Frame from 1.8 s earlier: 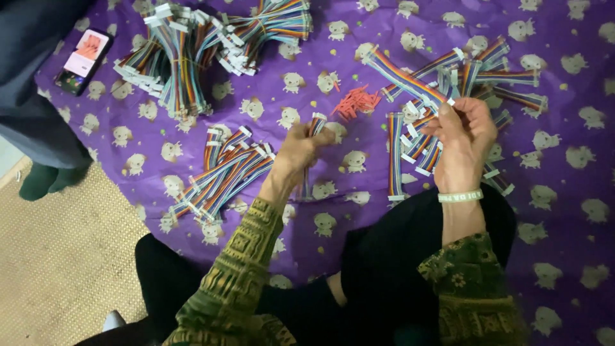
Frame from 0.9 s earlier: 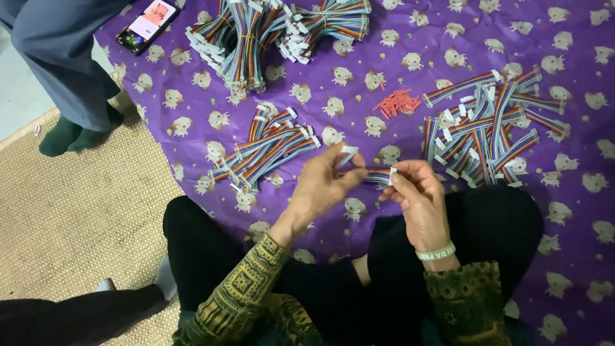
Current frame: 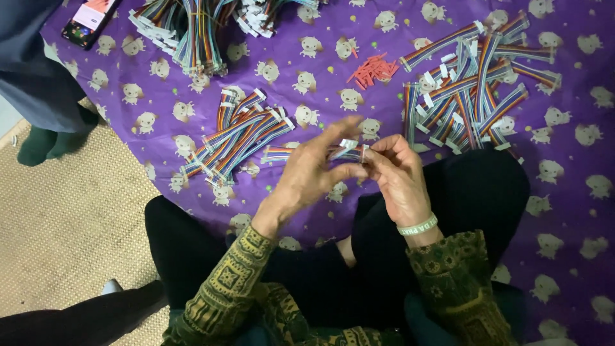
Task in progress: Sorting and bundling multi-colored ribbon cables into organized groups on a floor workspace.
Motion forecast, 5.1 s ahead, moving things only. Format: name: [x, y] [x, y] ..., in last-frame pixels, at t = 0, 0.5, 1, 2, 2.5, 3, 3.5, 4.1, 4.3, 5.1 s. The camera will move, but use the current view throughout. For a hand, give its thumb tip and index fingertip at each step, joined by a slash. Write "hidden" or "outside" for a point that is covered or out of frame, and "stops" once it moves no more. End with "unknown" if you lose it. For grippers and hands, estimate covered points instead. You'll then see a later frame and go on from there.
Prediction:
rainbow ribbon cable with white connectors: [317, 154] [325, 163] [322, 155] [275, 148] [248, 143] [263, 145] stops
rainbow ribbon cable with white connectors: [332, 154] [331, 164] [338, 161] [291, 145] [260, 127] [321, 104] [311, 123] [293, 161] [292, 159] [345, 153]
rainbow ribbon cable with white connectors: [409, 115] [409, 115] [409, 115] [412, 111] [404, 107] [440, 67] [399, 101] [361, 133] [363, 120] [332, 155]
left hand: [366, 173]/[361, 123] [344, 162]/[352, 159] [355, 162]/[356, 169] [297, 147]/[292, 147] [276, 136]/[259, 117] [342, 96]/[339, 92] [332, 105]/[325, 104] [315, 141]/[311, 130] [318, 140]/[312, 131] [377, 163]/[368, 150]
right hand: [368, 150]/[374, 149] [362, 158]/[367, 155] [362, 157]/[362, 155] [385, 150]/[407, 147] [424, 148]/[424, 144] [463, 109]/[465, 107] [467, 105]/[466, 102] [407, 128]/[403, 121] [401, 137]/[400, 121] [379, 152]/[383, 145]

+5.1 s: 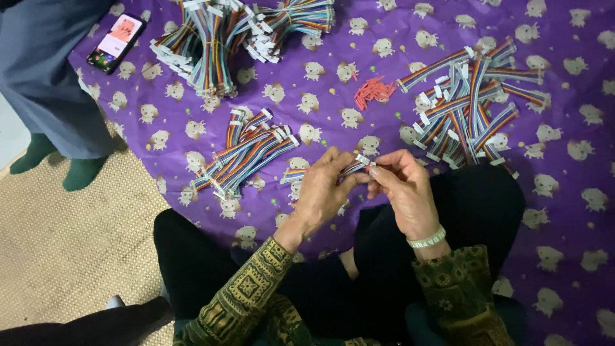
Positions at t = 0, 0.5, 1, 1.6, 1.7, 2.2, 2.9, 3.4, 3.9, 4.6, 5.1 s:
rainbow ribbon cable with white connectors: [338, 171] [341, 173] [336, 175] [308, 175] [307, 176] [302, 176] [309, 186] [314, 188] [316, 188] [338, 178] [339, 176]
rainbow ribbon cable with white connectors: [327, 173] [335, 174] [344, 174] [379, 141] [380, 140] [379, 140] [368, 157] [361, 166] [354, 171] [334, 176] [333, 178]
small red plastic clip: hidden hidden hidden hidden hidden hidden [338, 165] [342, 166] [343, 166] [367, 173] [360, 169]
left hand: [369, 180]/[360, 168] [376, 179]/[364, 172] [349, 176]/[358, 160] [342, 169]/[357, 162] [340, 169]/[354, 161] [329, 170]/[336, 161] [336, 171]/[336, 160] [343, 170]/[341, 164] [347, 176]/[339, 161] [370, 183]/[360, 173] [371, 186]/[363, 166]
right hand: [371, 169]/[375, 163] [371, 167]/[375, 165] [369, 171]/[370, 163] [423, 149]/[428, 145] [422, 149]/[427, 146] [421, 148]/[428, 144] [406, 154]/[410, 150] [396, 159]/[399, 155] [382, 164]/[383, 160] [368, 170]/[374, 167] [372, 166]/[376, 167]

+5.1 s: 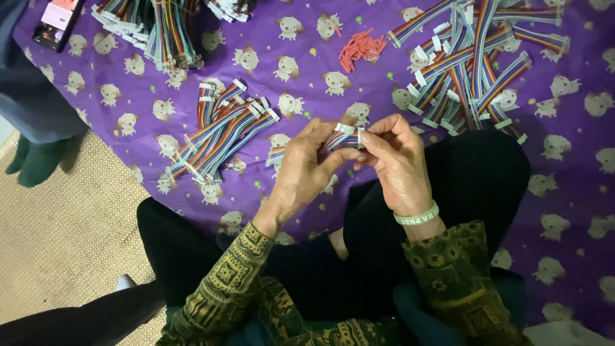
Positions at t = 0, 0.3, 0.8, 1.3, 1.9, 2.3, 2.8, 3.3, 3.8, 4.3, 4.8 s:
rainbow ribbon cable with white connectors: [325, 146] [298, 128] [306, 148] [296, 156] [301, 155] [301, 143] [311, 166] [303, 157] [302, 157] [314, 165] [303, 159]
rainbow ribbon cable with white connectors: [319, 149] [325, 143] [315, 151] [322, 150] [318, 167] [324, 161] [314, 171] [317, 183] [298, 160] [300, 162] [312, 155]
small red plastic clip: [351, 136] [346, 134] [337, 139] [330, 135] [343, 148] hidden hidden hidden [334, 156] [342, 154] [349, 151]
left hand: [361, 156]/[352, 133] [314, 126]/[324, 113] [337, 148]/[333, 146] [323, 145]/[325, 138] [336, 149]/[332, 126] [330, 140]/[327, 134] [344, 159]/[344, 149] [344, 174]/[340, 143] [335, 173]/[327, 148] [350, 169]/[344, 146] [318, 160]/[332, 150]
right hand: [364, 132]/[370, 132] [364, 135]/[370, 134] [352, 145]/[360, 143] [356, 143]/[358, 139] [352, 145]/[349, 146] [355, 139]/[352, 143] [356, 143]/[353, 144] [346, 155]/[347, 157] [348, 152]/[354, 145] [350, 148]/[359, 144] [353, 144]/[358, 140]

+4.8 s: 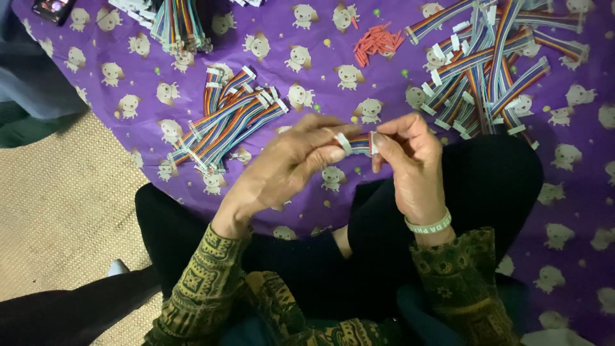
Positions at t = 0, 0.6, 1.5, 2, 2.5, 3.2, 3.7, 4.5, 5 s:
rainbow ribbon cable with white connectors: [325, 149] [334, 154] [308, 156] [235, 113] [317, 91] [304, 92] [304, 97] [306, 96] [313, 108]
rainbow ribbon cable with white connectors: [338, 146] [322, 152] [348, 135] [249, 112] [233, 126] stops
rainbow ribbon cable with white connectors: hidden hidden hidden hidden [518, 47] [459, 53] [439, 57] [439, 65] [418, 75]
left hand: [342, 151]/[355, 141] [358, 155]/[359, 158] [355, 135]/[347, 133] [265, 112]/[257, 104] [339, 79]/[340, 73] [326, 90]/[320, 72] [327, 81]/[328, 64] [345, 78]/[344, 63] [353, 92]/[348, 85]
right hand: [375, 136]/[380, 132] [368, 141]/[369, 138] [387, 117]/[392, 116] [457, 77]/[462, 65] [524, 81]/[535, 75] [478, 115]/[497, 100] [467, 119]/[484, 108] [470, 119]/[479, 106] [463, 118]/[467, 104]

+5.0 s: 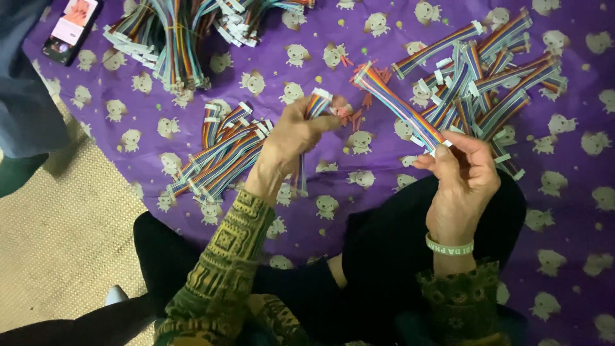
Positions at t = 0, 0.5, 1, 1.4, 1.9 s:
rainbow ribbon cable with white connectors: [306, 136] [303, 162] [328, 168] [327, 163] [332, 167]
rainbow ribbon cable with white connectors: [400, 108] [352, 156] [315, 169] [310, 166] [325, 172]
left hand: [342, 122]/[337, 115] [344, 157]/[336, 153] [363, 173]/[354, 161] [363, 169]/[355, 131] [344, 174]/[353, 151]
right hand: [441, 146]/[446, 133] [391, 158]/[387, 141] [368, 156]/[374, 151] [365, 152]/[373, 147] [369, 164]/[371, 159]

